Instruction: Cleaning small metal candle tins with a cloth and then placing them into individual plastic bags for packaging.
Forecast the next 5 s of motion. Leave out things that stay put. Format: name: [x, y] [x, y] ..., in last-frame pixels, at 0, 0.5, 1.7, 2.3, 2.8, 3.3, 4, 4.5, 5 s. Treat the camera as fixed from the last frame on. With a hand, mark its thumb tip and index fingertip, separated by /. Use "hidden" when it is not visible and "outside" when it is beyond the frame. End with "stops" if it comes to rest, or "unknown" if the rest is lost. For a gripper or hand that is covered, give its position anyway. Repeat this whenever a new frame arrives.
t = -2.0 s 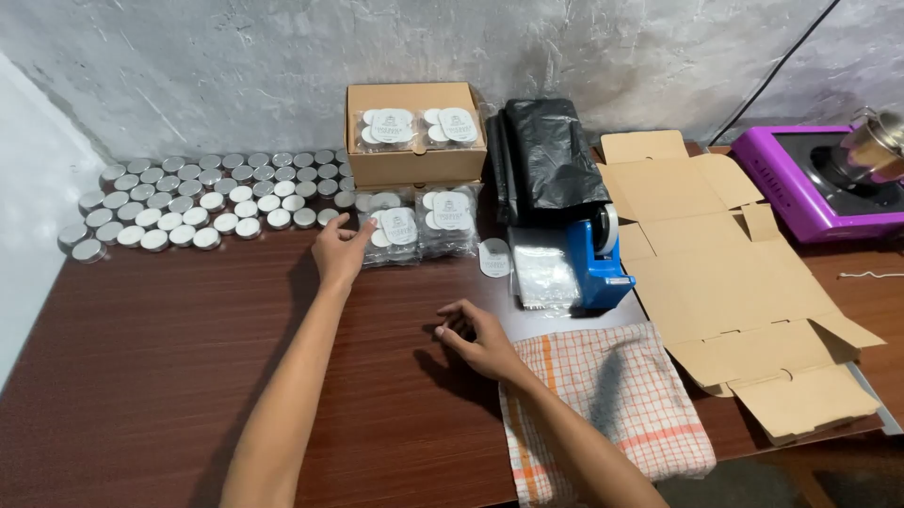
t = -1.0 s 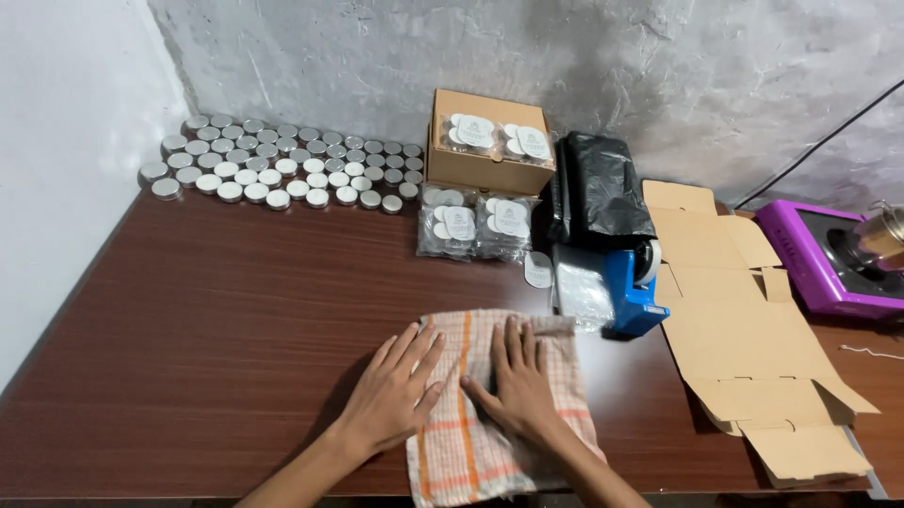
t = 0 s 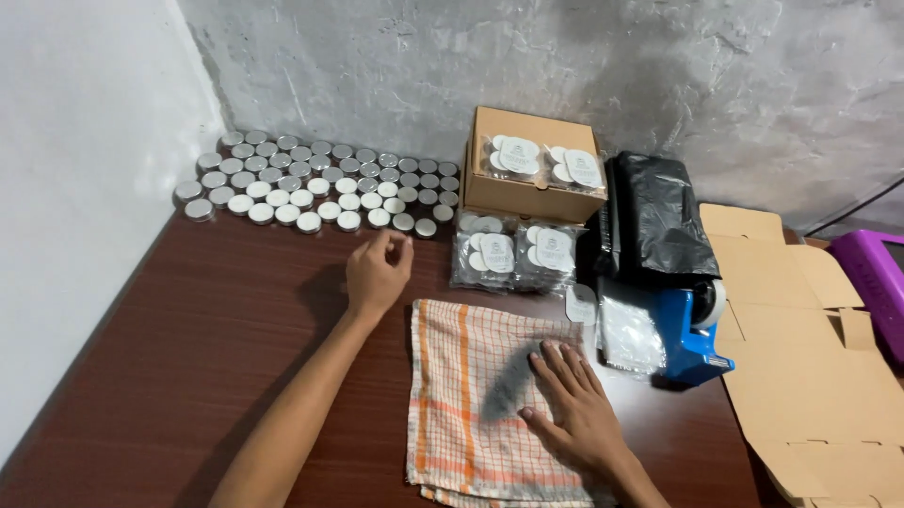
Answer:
small metal candle tin: [425, 227] [427, 236] [493, 360] [491, 409] [521, 364] [502, 386] [521, 360] [527, 356] [487, 410]
left hand: [409, 242]/[406, 246] [431, 247]/[421, 229] [480, 454]/[454, 370] [487, 470]/[451, 371] [489, 478]/[452, 372] stops
right hand: [523, 408]/[532, 352] [526, 410]/[534, 352] [484, 374]/[494, 349] [483, 432]/[489, 392] [509, 374]/[522, 356] [493, 398]/[507, 379] [510, 366]/[523, 358] [516, 363]/[518, 358] [476, 426]/[490, 402]

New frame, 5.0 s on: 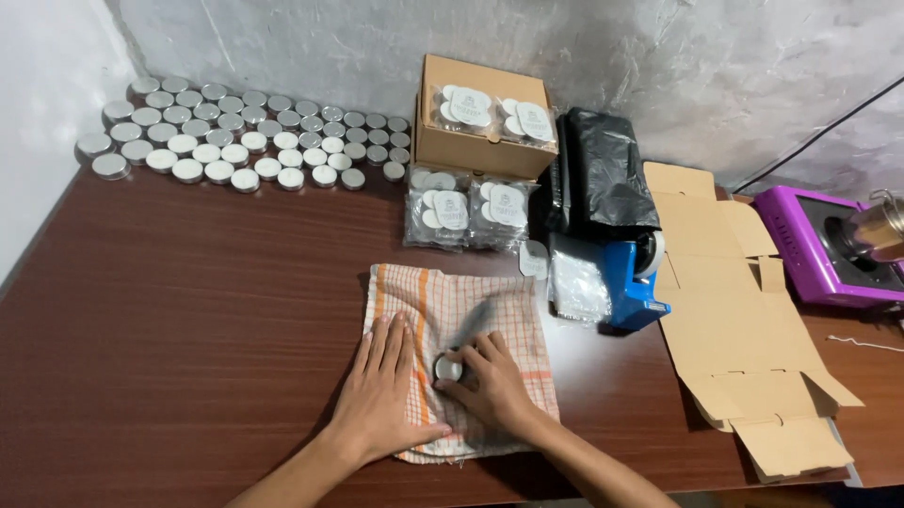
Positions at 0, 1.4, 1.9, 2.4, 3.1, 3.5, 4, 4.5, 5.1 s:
small metal candle tin: [448, 368] [496, 307] [503, 262] stops
small metal candle tin: [353, 178] [353, 178] [353, 178] [353, 178] [353, 178] [363, 208] [446, 323] [451, 315] [439, 372]
left hand: [449, 432]/[408, 326] [453, 435]/[413, 328] [452, 436]/[415, 329] [448, 434]/[403, 330] [358, 213]/[346, 178] [364, 217]/[358, 204] [450, 340]/[440, 312] [442, 412]/[410, 316] [444, 423]/[406, 313]
right hand: [436, 384]/[451, 361] [488, 313]/[496, 297] [496, 269]/[507, 251] [455, 343]/[468, 329] [471, 344]/[475, 326] [477, 338]/[480, 323] [479, 340]/[480, 325] [441, 328]/[454, 307] [432, 389]/[451, 365]

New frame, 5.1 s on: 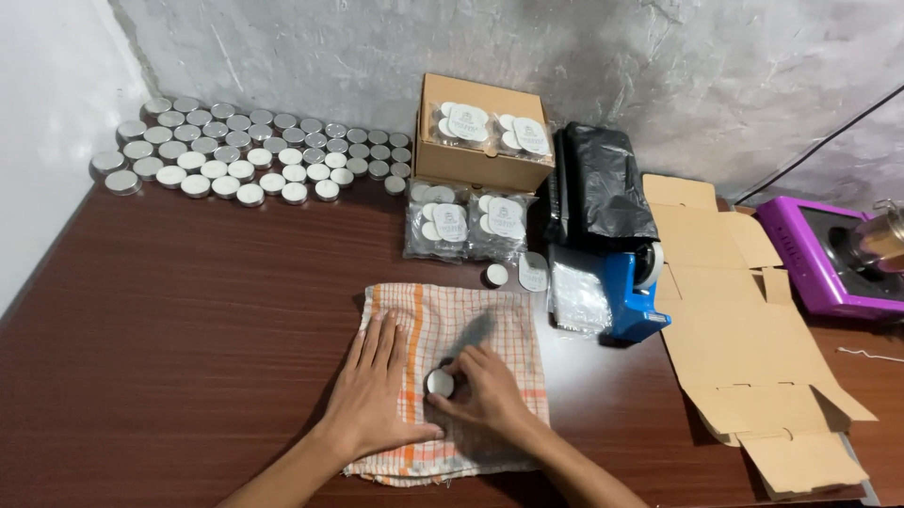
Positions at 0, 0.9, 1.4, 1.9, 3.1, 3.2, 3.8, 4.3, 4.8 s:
small metal candle tin: [439, 382] [457, 354] [460, 352] [471, 336] [475, 273] stops
small metal candle tin: [326, 189] [326, 189] [326, 189] [326, 189] [326, 189] [326, 189] [358, 240] [441, 339] [469, 323]
left hand: [444, 434]/[404, 323] [447, 439]/[400, 323] [446, 439]/[400, 323] [446, 436]/[397, 322] [338, 236]/[325, 203] [342, 220]/[332, 193] [356, 254]/[352, 249] [439, 361]/[427, 332] [442, 429]/[414, 334]
right hand: [433, 401]/[451, 375] [450, 363]/[465, 351] [453, 357]/[464, 343] [464, 347]/[476, 340] [464, 350]/[479, 346] [461, 349]/[476, 344] [463, 353]/[474, 341] [466, 352]/[473, 335] [457, 332]/[472, 315]

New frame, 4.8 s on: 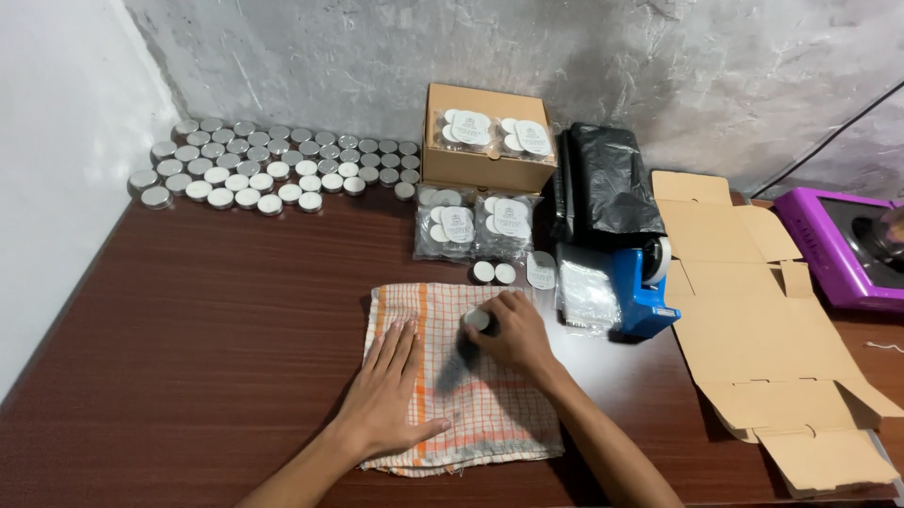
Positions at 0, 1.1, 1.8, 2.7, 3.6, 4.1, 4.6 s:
small metal candle tin: [477, 322] [484, 321] [480, 325] [484, 321] [454, 362] [496, 303] [464, 339]
left hand: [453, 423]/[421, 330] [456, 437]/[411, 330] [456, 436]/[410, 328] [456, 434]/[413, 330] [457, 433]/[413, 326] [453, 430]/[412, 328] [459, 373]/[452, 317]
right hand: [466, 330]/[480, 313] [476, 328]/[492, 315] [479, 331]/[486, 307] [472, 329]/[496, 318] [449, 371]/[457, 353] [487, 308]/[508, 298] [485, 342]/[474, 309]

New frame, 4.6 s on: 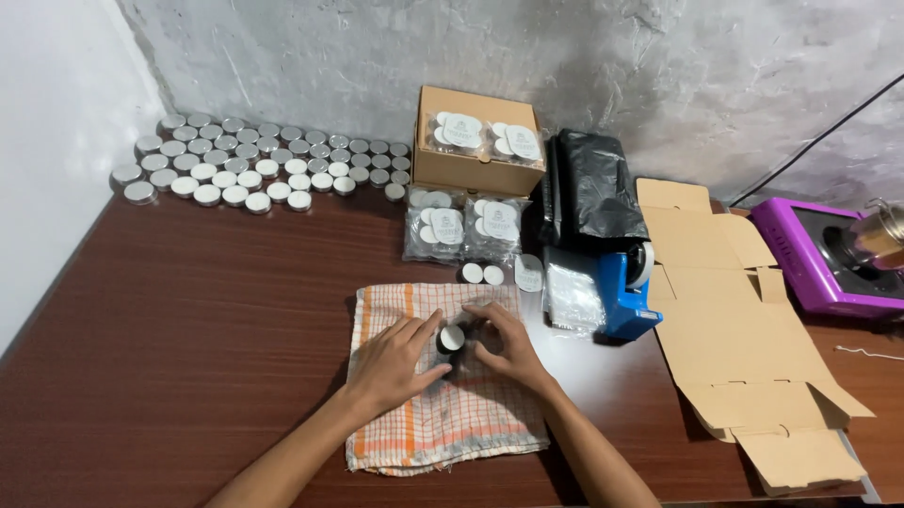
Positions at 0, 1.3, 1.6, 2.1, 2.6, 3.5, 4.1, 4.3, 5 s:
small metal candle tin: [452, 337] [449, 273] stops
small metal candle tin: [299, 200] [299, 200] [299, 200] [308, 215] [422, 308] [464, 330] [429, 387] [465, 317] [449, 340]
left hand: [447, 371]/[441, 316] [442, 302]/[442, 281] [400, 275]/[397, 261] [315, 230]/[306, 219] [424, 331]/[418, 306] [440, 431]/[397, 327] stops
right hand: [473, 341]/[463, 307] [465, 331]/[462, 310] [464, 332]/[460, 312] [462, 337]/[460, 316] [463, 336]/[462, 314] [460, 341]/[470, 330] [427, 403]/[439, 384] [464, 323]/[474, 313] [451, 344]/[457, 335]

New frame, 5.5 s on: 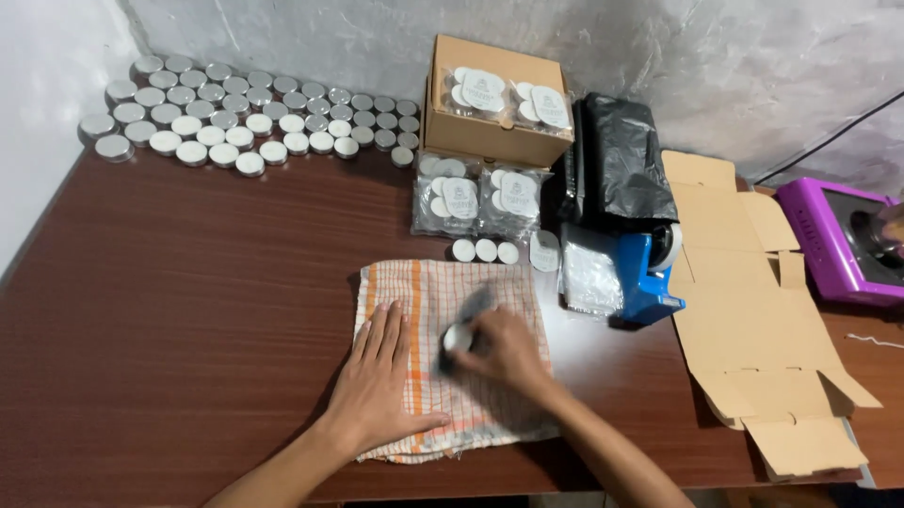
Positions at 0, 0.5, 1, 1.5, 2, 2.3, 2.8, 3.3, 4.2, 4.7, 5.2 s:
orange checkered cloth: [455, 358] [455, 358] [455, 358] [455, 358] [455, 358] [455, 358] [453, 361] [480, 389] [622, 426] [623, 425] [635, 434]
small metal candle tin: [456, 340] [477, 302] [438, 367] [492, 288] [460, 258] [438, 246] stops
left hand: [452, 423]/[407, 313] [451, 420]/[408, 313] [452, 426]/[408, 312] [450, 420]/[407, 314] [449, 419]/[408, 315] [449, 417]/[406, 314] [442, 427]/[408, 314] [458, 461]/[440, 350] [607, 500]/[580, 378] [613, 490]/[587, 374] [506, 501]/[492, 402]
right hand: [453, 342]/[464, 334] [470, 309]/[478, 293] [430, 383]/[446, 362] [481, 295]/[501, 288] [454, 270]/[465, 251] [436, 257]/[439, 236] [434, 387]/[429, 318] [489, 425]/[491, 350] [627, 447]/[632, 388] [629, 403]/[634, 374] [592, 302]/[591, 293]

